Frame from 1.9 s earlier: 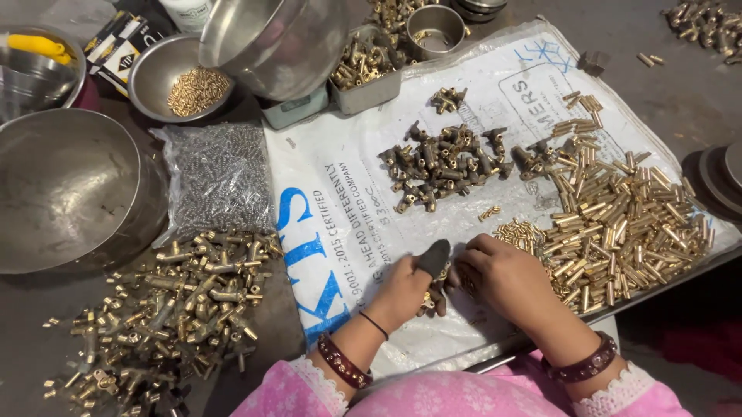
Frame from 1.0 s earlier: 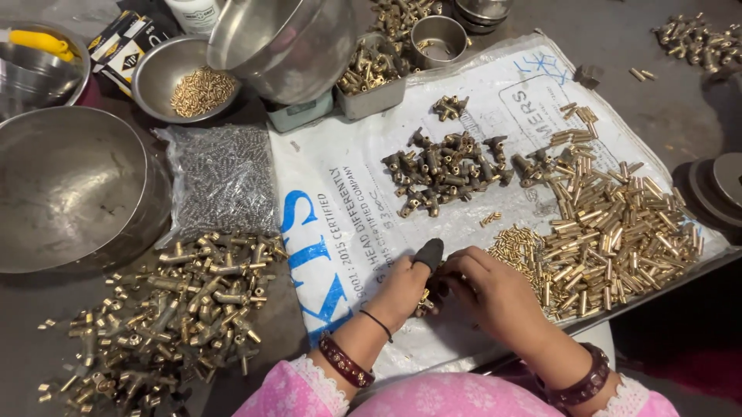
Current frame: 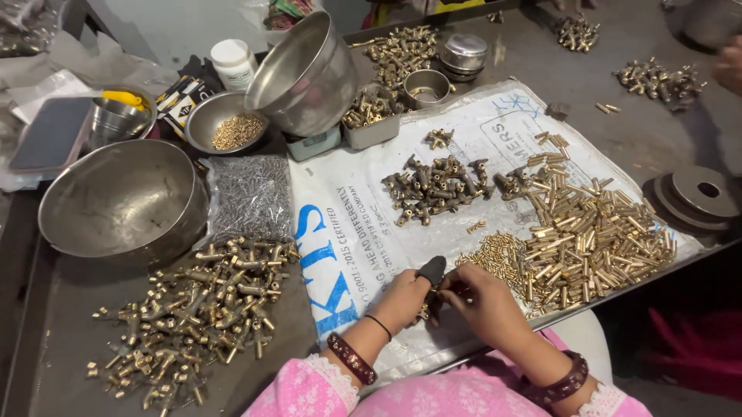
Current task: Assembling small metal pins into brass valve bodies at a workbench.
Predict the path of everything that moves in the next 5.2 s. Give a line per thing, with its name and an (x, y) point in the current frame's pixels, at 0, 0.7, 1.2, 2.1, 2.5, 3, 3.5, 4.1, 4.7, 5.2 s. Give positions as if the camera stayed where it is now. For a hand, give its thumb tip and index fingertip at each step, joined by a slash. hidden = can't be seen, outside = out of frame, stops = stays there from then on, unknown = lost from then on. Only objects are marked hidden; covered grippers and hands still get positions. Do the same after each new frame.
handful of brass valve bodies: (428, 307) (422, 294) (419, 291) (433, 307) (429, 311) (430, 302) (426, 298) (437, 290) (435, 294) (384, 265)
left hand: (436, 269)/(439, 292) (419, 257)/(436, 282) (416, 246)/(437, 285) (439, 290)/(452, 302) (442, 288)/(445, 304) (445, 297)/(450, 298) (430, 293)/(449, 288) (436, 305)/(446, 286) (442, 304)/(444, 304) (385, 234)/(404, 258)
right hand: (446, 295)/(451, 285) (444, 286)/(446, 273) (461, 281)/(462, 271) (467, 244)/(463, 245) (416, 211)/(409, 197) (549, 253)/(548, 234) (542, 253)/(545, 242) (465, 277)/(453, 268) (451, 272)/(442, 265) (452, 310)/(447, 298)

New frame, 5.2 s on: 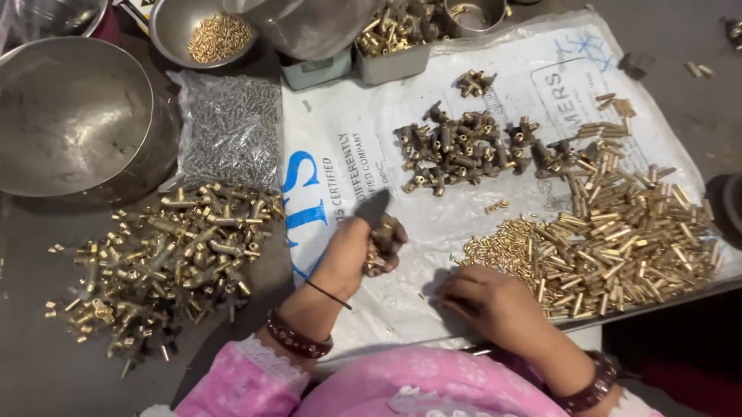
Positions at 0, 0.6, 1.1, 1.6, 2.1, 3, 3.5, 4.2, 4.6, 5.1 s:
handful of brass valve bodies: (381, 246) (403, 267) (418, 268) (437, 269) (439, 271) (439, 269) (441, 254) (444, 263) (431, 279) (430, 272)
few dark brass valve bodies: (553, 159) (553, 159) (553, 159) (549, 157) (528, 137) stops
left hand: (388, 210)/(406, 241) (401, 214)/(423, 255) (421, 229)/(440, 245) (449, 247)/(458, 268) (453, 256)/(463, 254) (442, 281)/(450, 264) (445, 259)/(460, 246) (444, 274)/(456, 261) (451, 259)/(454, 272) (446, 251)/(456, 264)
right hand: (450, 308)/(446, 294) (472, 265)/(469, 252) (444, 250)/(446, 238) (548, 166)/(552, 152) (503, 251)/(498, 234) (466, 264)/(468, 252) (542, 235)/(548, 220) (474, 245)/(463, 241) (463, 264)/(455, 250) (492, 213)/(490, 200)

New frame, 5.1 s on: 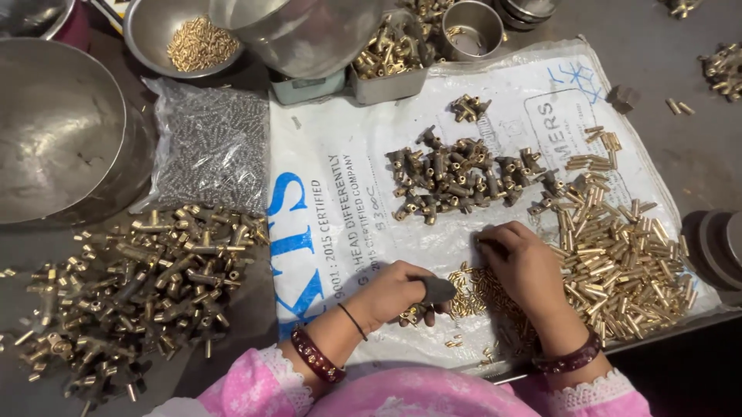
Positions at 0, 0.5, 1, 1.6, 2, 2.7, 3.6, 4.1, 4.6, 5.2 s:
handful of brass valve bodies: (420, 308) (412, 295) (409, 302) hidden hidden hidden hidden hidden hidden hidden
heap of dark brass valve bodies: (457, 175) (457, 175) (457, 175) (457, 175) (457, 175) (456, 174) (443, 174) (435, 189) (434, 197) (430, 195)
left hand: (437, 287)/(447, 300) (421, 262)/(438, 275) (415, 274)/(433, 281) (300, 271)/(310, 239) (396, 276)/(399, 255) (431, 285)/(441, 280) (400, 158)/(391, 125) (407, 160)/(393, 123) (403, 172)/(390, 141) (416, 160)/(397, 130)
right hand: (484, 248)/(482, 234) (444, 292)/(445, 279) (435, 293)/(439, 285) (451, 314)/(455, 305) (455, 304)/(462, 295) (526, 164)/(518, 155) (480, 106)/(482, 87) (453, 154)/(434, 137) (467, 208)/(470, 181) (457, 167)/(473, 140)

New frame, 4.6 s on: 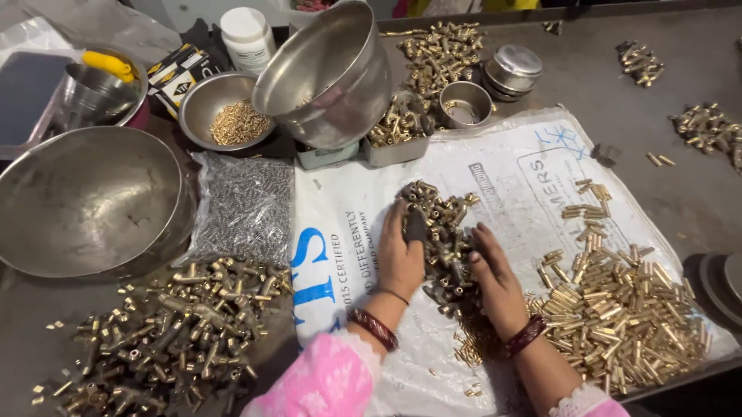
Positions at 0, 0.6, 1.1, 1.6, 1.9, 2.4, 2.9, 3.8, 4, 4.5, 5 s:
handful of brass valve bodies: hidden hidden hidden (457, 335) (445, 333) (439, 359) (432, 346) (434, 361) (438, 368) (428, 363) (432, 379)
left hand: (414, 225)/(401, 198) (426, 214)/(407, 188) (411, 246)/(394, 205) (444, 314)/(432, 267) (431, 341)/(436, 307) (447, 368)/(455, 347) (444, 367)/(447, 335) (436, 382)/(448, 360) (452, 384)/(462, 367) (447, 380)/(454, 367) (442, 393)/(443, 376)
right hand: (475, 255)/(476, 231) (462, 219)/(475, 195) (485, 233)/(489, 212) (451, 337)/(457, 296) (467, 345)/(461, 322) (633, 296)/(635, 288) (519, 336)/(511, 320) (477, 366)/(469, 344) (487, 365)/(475, 348) (472, 363)/(467, 335) (447, 389)/(457, 381)

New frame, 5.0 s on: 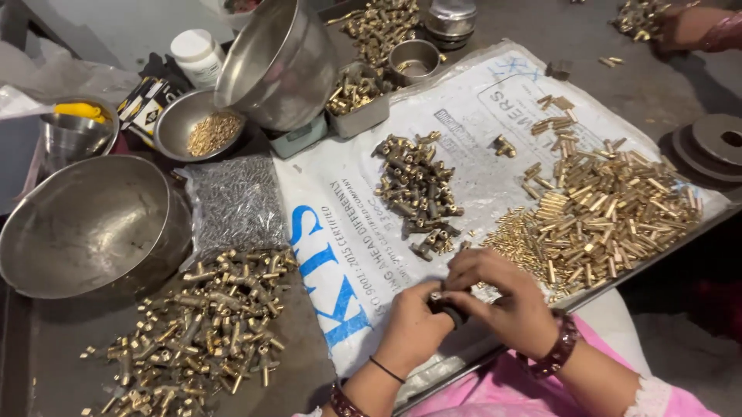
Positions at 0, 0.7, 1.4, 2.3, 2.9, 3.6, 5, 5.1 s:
handful of brass valve bodies: (443, 302) (443, 294) (457, 300) (423, 300) (421, 302) (436, 314) (448, 303) (443, 305)
left hand: (454, 311)/(453, 298) (444, 317)/(466, 291) (453, 324)/(466, 299) (420, 277)/(437, 290) (409, 255)/(434, 297) (431, 282)/(450, 301) (461, 316)/(458, 303) (455, 318)/(456, 301)
right hand: (452, 297)/(458, 286) (531, 176)/(528, 169) (478, 277)/(467, 281) (460, 313)/(452, 303) (459, 268)/(453, 253) (449, 308)/(455, 296) (482, 265)/(482, 254) (483, 264)/(485, 254)

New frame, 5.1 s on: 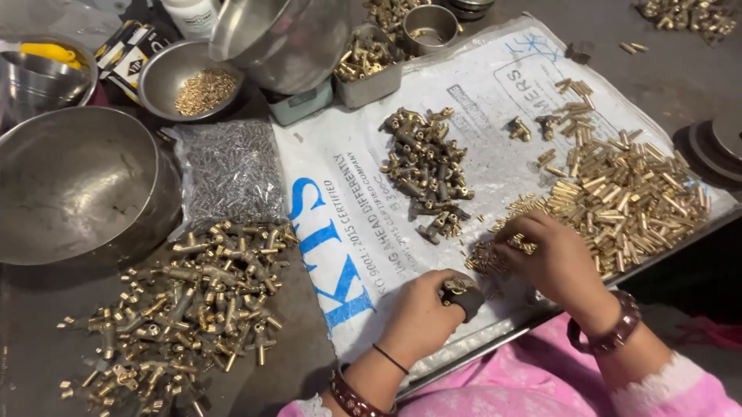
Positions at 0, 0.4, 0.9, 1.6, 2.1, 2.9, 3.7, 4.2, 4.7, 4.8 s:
handful of brass valve bodies: (454, 292) (460, 290) (447, 277) (446, 285) (448, 284) (452, 295) (434, 295) (442, 307) (440, 299) (442, 301)
left hand: (467, 306)/(467, 289) (464, 307)/(466, 274) (459, 290)/(470, 277) (454, 300)/(464, 278) (454, 293)/(463, 276) (459, 281)/(472, 287) (422, 257)/(447, 281) (440, 277)/(454, 295) (446, 261)/(461, 289) (450, 272)/(463, 289)
right hand: (500, 252)/(502, 242) (483, 275)/(475, 263) (492, 260)/(483, 248) (476, 271)/(473, 262) (541, 185)/(543, 176) (484, 276)/(472, 258) (454, 284)/(452, 270) (462, 297)/(463, 287) (474, 209)/(471, 184) (470, 202)/(464, 180)

